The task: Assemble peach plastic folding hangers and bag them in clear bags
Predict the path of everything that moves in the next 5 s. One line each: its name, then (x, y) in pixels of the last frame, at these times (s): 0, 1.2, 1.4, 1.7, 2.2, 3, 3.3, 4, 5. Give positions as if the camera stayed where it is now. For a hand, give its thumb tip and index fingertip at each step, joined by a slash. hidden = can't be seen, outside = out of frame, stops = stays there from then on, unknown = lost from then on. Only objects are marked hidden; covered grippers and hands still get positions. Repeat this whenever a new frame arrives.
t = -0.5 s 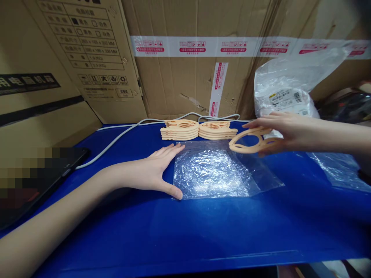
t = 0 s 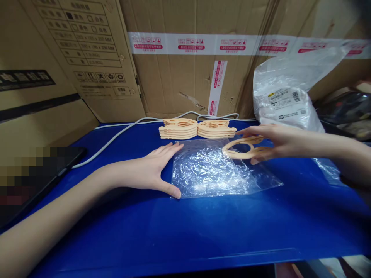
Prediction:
clear plastic bag: (219, 169) (220, 170) (220, 170) (219, 170) (219, 171) (232, 186) (234, 191) stops
peach folding hanger: (246, 149) (223, 155) (237, 152) (248, 154) (254, 138) (220, 151) (211, 161) (201, 191) (215, 171)
right hand: (251, 160)/(237, 138) (226, 166)/(223, 120) (237, 164)/(232, 120) (238, 157)/(245, 121) (252, 145)/(251, 106) (222, 170)/(220, 123) (216, 167)/(210, 132) (219, 193)/(216, 182) (223, 189)/(218, 154)

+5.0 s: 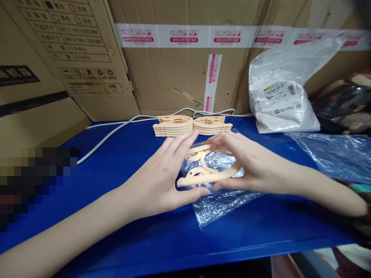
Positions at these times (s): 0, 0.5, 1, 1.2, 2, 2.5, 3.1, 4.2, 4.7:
clear plastic bag: (227, 188) (230, 174) (232, 173) (231, 174) (230, 174) (224, 173) (219, 173) (221, 171) (219, 183)
peach folding hanger: (209, 168) (266, 134) (252, 144) (237, 148) (207, 153) (200, 152) (196, 152) (196, 152) (198, 153)
peach folding hanger: (211, 120) (211, 120) (211, 120) (211, 120) (211, 120) (211, 120) (211, 120) (211, 120) (217, 147)
left hand: (205, 189)/(201, 133) (194, 192)/(184, 144) (188, 186)/(181, 147) (187, 186)/(180, 147) (185, 187)/(176, 146) (187, 167)/(180, 139) (185, 162)/(183, 141) (183, 163)/(183, 142) (198, 138)/(198, 128)
right hand: (217, 186)/(212, 150) (268, 142)/(252, 117) (258, 155)/(240, 124) (244, 159)/(229, 121) (228, 153)/(218, 128) (220, 155)/(214, 133) (224, 154)/(214, 134) (211, 129)/(205, 112) (223, 163)/(206, 122)

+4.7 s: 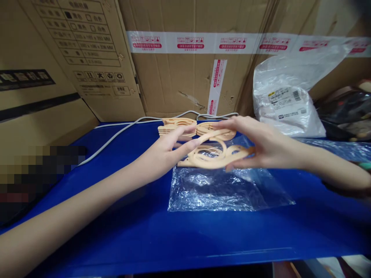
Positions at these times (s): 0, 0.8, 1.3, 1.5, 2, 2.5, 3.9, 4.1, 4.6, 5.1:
peach folding hanger: (220, 151) (212, 150) (208, 163) (208, 162) (209, 161) (246, 147) (223, 183) (222, 185) (213, 183) (208, 183)
left hand: (202, 142)/(202, 131) (221, 152)/(227, 134) (204, 143)/(215, 146) (207, 147)/(215, 150) (216, 164)/(210, 152) (204, 167)/(201, 138) (190, 200)/(190, 149) (193, 203)/(189, 148) (195, 204)/(189, 151) (195, 200)/(189, 148)
right hand: (226, 166)/(210, 127) (206, 171)/(211, 139) (221, 176)/(206, 144) (214, 178)/(205, 141) (214, 176)/(205, 142) (246, 160)/(233, 127) (244, 188)/(222, 152) (251, 188)/(224, 153) (244, 186)/(219, 152) (235, 179)/(217, 148)

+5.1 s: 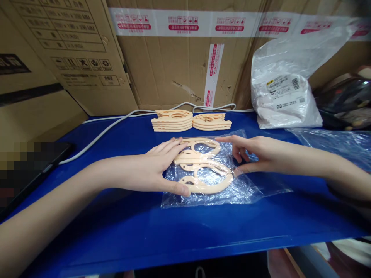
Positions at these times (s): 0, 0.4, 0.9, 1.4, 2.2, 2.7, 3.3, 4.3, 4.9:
clear plastic bag: (220, 170) (220, 170) (220, 172) (220, 172) (220, 172) (221, 171) (220, 172) (220, 178) (220, 178)
peach folding hanger: (211, 117) (211, 117) (211, 117) (211, 117) (211, 117) (210, 118) (213, 115) (192, 152) (198, 146)
left hand: (190, 193)/(184, 141) (195, 184)/(188, 138) (192, 197)/(190, 138) (188, 196)/(188, 138) (188, 196)/(188, 138) (189, 197)/(189, 139) (190, 199)/(187, 137) (189, 136)/(194, 139) (205, 155)/(209, 145)
right hand: (233, 171)/(214, 140) (231, 147)/(216, 126) (227, 147)/(213, 129) (237, 178)/(216, 129) (234, 163)/(215, 135) (218, 126)/(213, 104) (220, 121)/(213, 101) (207, 146)/(202, 125) (199, 169)/(194, 129)

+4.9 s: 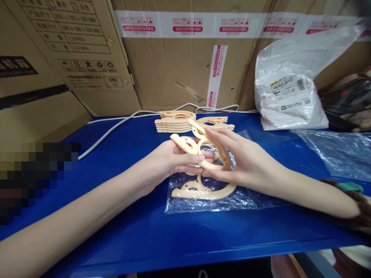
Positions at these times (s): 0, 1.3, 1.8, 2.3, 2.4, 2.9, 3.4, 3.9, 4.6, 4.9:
clear plastic bag: (226, 181) (226, 181) (226, 175) (229, 176) (229, 177) (230, 178) (228, 178) (227, 177) (228, 177) (229, 172)
peach folding hanger: (203, 148) (205, 154) (269, 142) (252, 146) (253, 143) (228, 151) (210, 150) (202, 150) (202, 150) (201, 147)
left hand: (211, 157)/(214, 147) (208, 148)/(202, 152) (178, 143)/(184, 142) (174, 144)/(183, 145) (174, 143)/(183, 145) (174, 143)/(183, 144) (170, 145)/(175, 143) (174, 147)/(178, 145) (172, 146)/(177, 143) (171, 134)/(176, 129)
right hand: (204, 171)/(199, 131) (210, 167)/(202, 139) (268, 152)/(256, 136) (257, 158)/(243, 131) (257, 157)/(241, 128) (232, 163)/(222, 133) (229, 156)/(218, 126) (223, 156)/(217, 130) (221, 156)/(213, 132) (234, 134)/(228, 123)

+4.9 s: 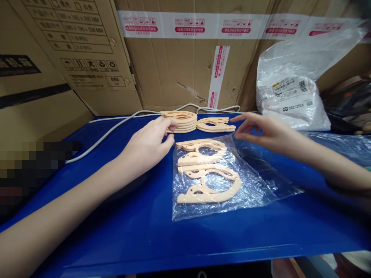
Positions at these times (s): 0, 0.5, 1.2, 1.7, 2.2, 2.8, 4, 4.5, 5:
clear plastic bag: (230, 177) (230, 177) (230, 169) (227, 176) stops
peach folding hanger: (215, 123) (214, 122) (225, 113) (206, 163) (197, 155) (204, 151) (203, 170) stops
left hand: (172, 134)/(177, 129) (223, 213)/(227, 160) (209, 202)/(218, 167) (196, 133)/(200, 144) (196, 143)/(205, 146) (202, 140)/(221, 140) (194, 140)/(209, 145) (195, 142)/(210, 142) (206, 155)/(194, 153)
right hand: (236, 135)/(230, 124) (216, 126)/(210, 113) (224, 121)/(224, 102) (221, 185)/(208, 150) (220, 149)/(218, 143) (204, 182)/(205, 137) (209, 201)/(198, 151) (208, 192)/(200, 150) (212, 185)/(198, 150)

